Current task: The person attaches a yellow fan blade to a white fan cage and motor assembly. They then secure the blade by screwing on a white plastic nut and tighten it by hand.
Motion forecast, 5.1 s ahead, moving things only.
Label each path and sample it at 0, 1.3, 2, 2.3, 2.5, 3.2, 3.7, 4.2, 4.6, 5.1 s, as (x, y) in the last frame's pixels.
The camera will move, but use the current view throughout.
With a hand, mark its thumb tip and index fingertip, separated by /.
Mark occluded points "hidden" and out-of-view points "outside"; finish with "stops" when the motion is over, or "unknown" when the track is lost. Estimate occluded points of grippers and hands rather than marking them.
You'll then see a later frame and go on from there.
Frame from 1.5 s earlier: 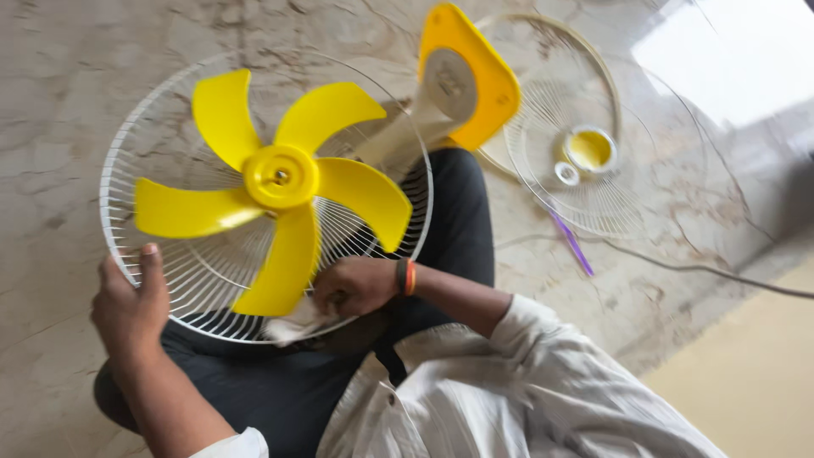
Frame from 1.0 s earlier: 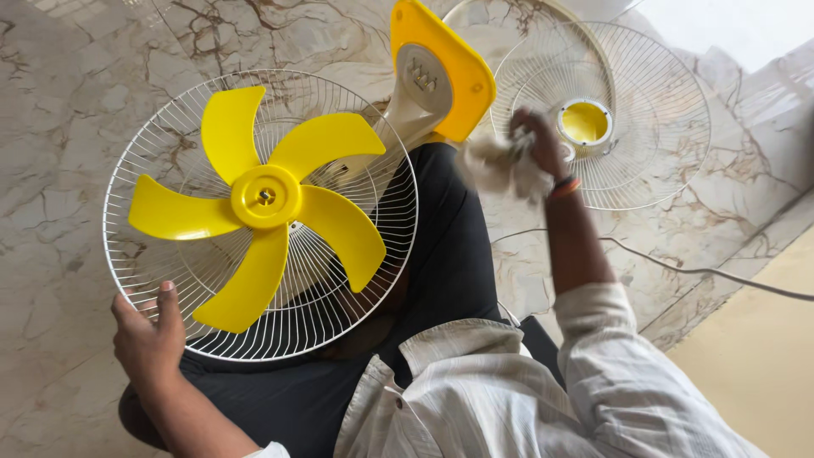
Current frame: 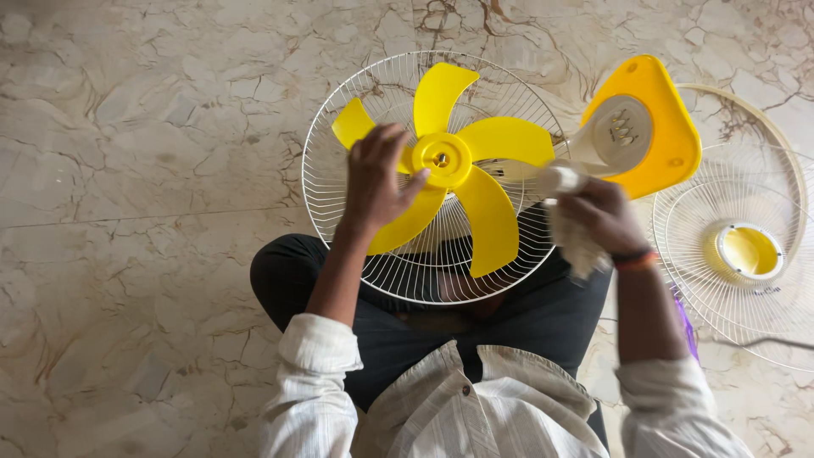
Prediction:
white plastic nut: (561, 178) (436, 164) stops
white cloth rag: (576, 242) (486, 223) (487, 224) (486, 222) stops
left hand: (421, 173)/(401, 135) (441, 197)/(423, 153) (440, 197)/(420, 148) (440, 198)/(423, 150) (440, 196)/(422, 151) (440, 196)/(422, 150) (438, 196)/(421, 150) (438, 196)/(422, 149) (439, 195)/(417, 162) (438, 196)/(415, 161)
right hand: (570, 202)/(564, 198) (444, 177)/(448, 149) (455, 181)/(457, 156) (456, 177)/(461, 173) (451, 182)/(452, 154) (453, 178)/(457, 169) (452, 177)/(459, 170) (450, 179)/(457, 164) (453, 177)/(460, 178) (453, 177)/(459, 178)

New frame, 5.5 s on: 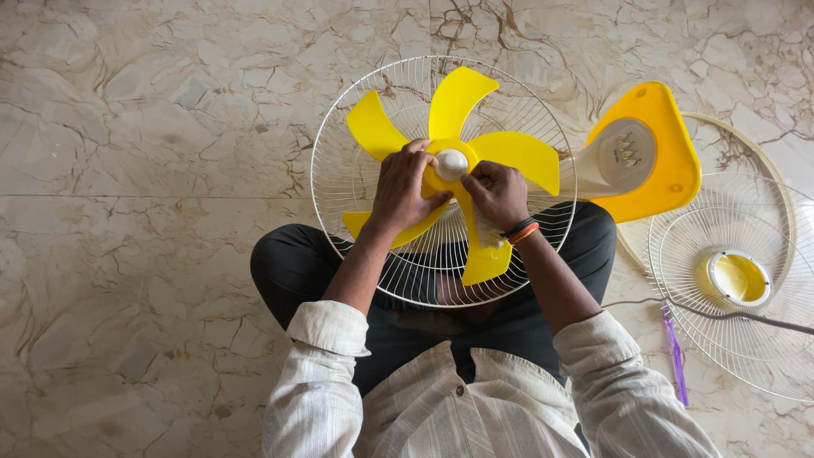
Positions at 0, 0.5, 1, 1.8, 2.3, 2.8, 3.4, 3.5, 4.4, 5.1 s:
white cloth rag: (487, 228) (494, 191) (476, 165) (475, 162) (477, 165) (477, 167) (480, 166) (480, 166) (481, 167) (474, 178)
left hand: (450, 196)/(431, 159) (451, 196)/(437, 151) (453, 196)/(440, 158) (451, 194)/(436, 161) (451, 193)/(435, 159) (447, 191)/(433, 177) (446, 191)/(433, 173) (446, 191)/(435, 156) (448, 187)/(440, 158) (445, 188)/(438, 146)
right hand: (464, 179)/(470, 179) (488, 140)/(487, 145) (475, 177)/(474, 145) (476, 169)/(477, 144) (477, 170)/(480, 146) (479, 171)/(482, 147) (482, 171)/(487, 142) (482, 171)/(486, 143) (479, 174)/(481, 152) (472, 182)/(469, 163)

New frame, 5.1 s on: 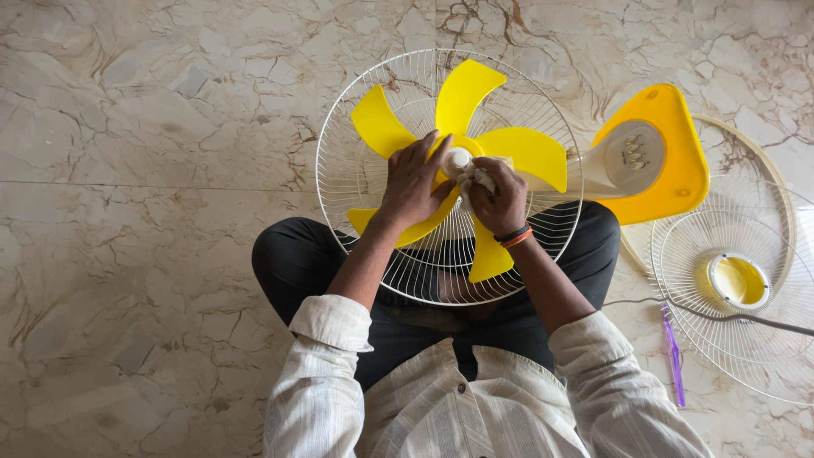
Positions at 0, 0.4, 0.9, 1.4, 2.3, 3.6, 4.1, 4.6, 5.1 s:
right hand: (480, 178)/(479, 159) (489, 169)/(493, 145) (495, 172)/(491, 157) (493, 173)/(490, 158) (492, 171)/(488, 145) (490, 176)/(487, 141) (492, 169)/(490, 140) (494, 173)/(489, 142) (464, 202)/(454, 170)

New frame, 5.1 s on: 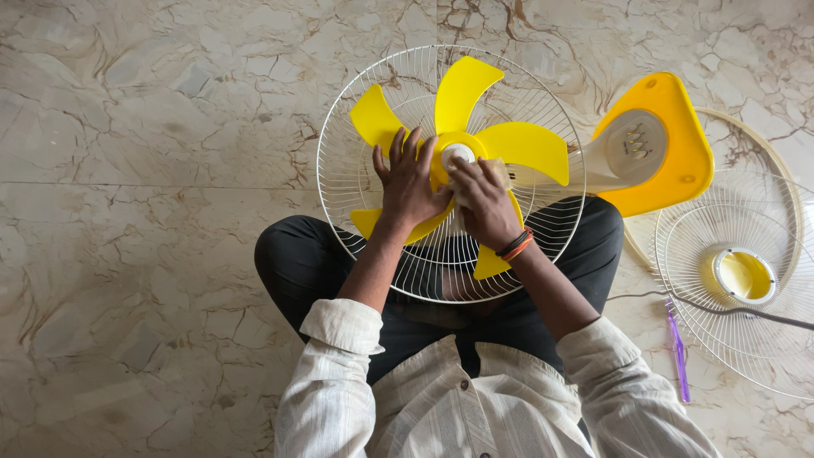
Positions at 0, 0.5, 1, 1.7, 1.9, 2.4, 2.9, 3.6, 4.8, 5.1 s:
white cloth rag: (488, 174) (484, 168) (478, 162) (483, 174) (480, 180) (476, 167) (488, 132) (465, 163) (458, 156) (474, 163)
left hand: (444, 188)/(433, 139) (447, 187)/(425, 132) (444, 187)/(430, 135) (443, 185)/(428, 132) (443, 180)/(426, 130) (443, 185)/(416, 125) (447, 188)/(420, 130) (446, 186)/(421, 129) (447, 190)/(421, 131) (451, 190)/(429, 137)
right hand: (464, 200)/(453, 168) (454, 203)/(427, 157) (481, 173)/(479, 132) (467, 195)/(466, 153) (453, 205)/(442, 171) (449, 202)/(425, 164) (477, 130)/(484, 119) (464, 179)/(465, 144) (441, 175)/(438, 168) (454, 192)/(445, 182)

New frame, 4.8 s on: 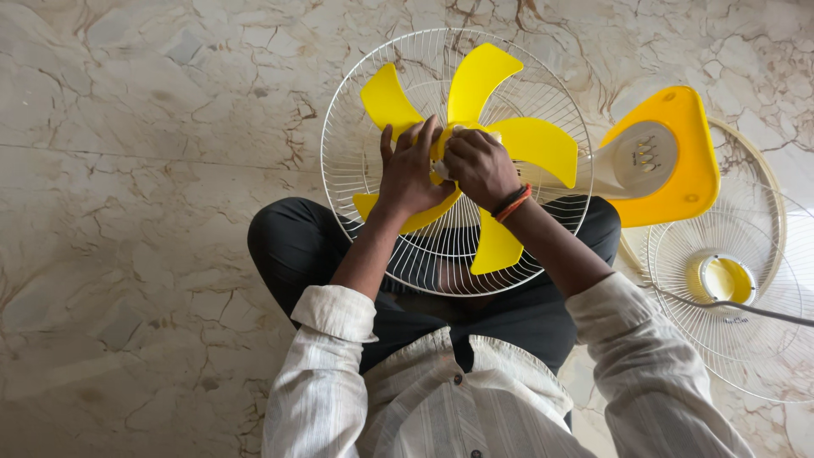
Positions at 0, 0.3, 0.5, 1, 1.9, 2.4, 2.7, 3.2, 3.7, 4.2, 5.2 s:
white cloth rag: (468, 148) (485, 155) (484, 185) (470, 145) (457, 143) (459, 159) (458, 154) (457, 159) (457, 141) (460, 143) (483, 142)
right hand: (449, 166)/(447, 158) (462, 184)/(454, 173) (484, 187)/(475, 168) (470, 147)/(458, 111) (448, 149)/(466, 141) (463, 171)/(460, 150) (457, 169)/(465, 140) (457, 170)/(463, 152) (459, 137)/(472, 129) (464, 146)/(464, 137) (487, 172)/(481, 156)

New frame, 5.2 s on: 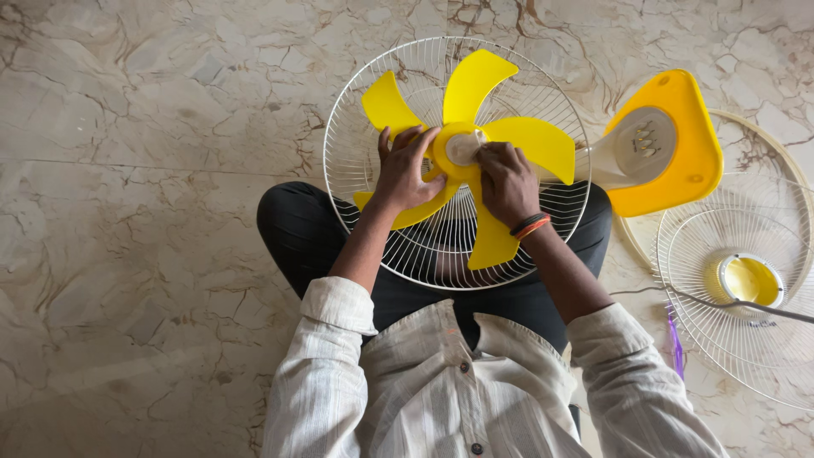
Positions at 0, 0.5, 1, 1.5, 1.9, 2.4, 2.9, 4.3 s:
left hand: (444, 179)/(438, 129) (444, 182)/(437, 132) (444, 180)/(439, 134) (445, 180)/(439, 134) (447, 184)/(442, 139) (451, 180)/(434, 136) (459, 190)/(450, 152) (454, 235)/(436, 182)
right hand: (485, 169)/(479, 154) (479, 156)/(475, 139) (493, 163)/(484, 150) (486, 161)/(496, 149) (488, 155)/(479, 140) (485, 168)/(483, 127) (477, 163)/(479, 127) (481, 172)/(475, 138)

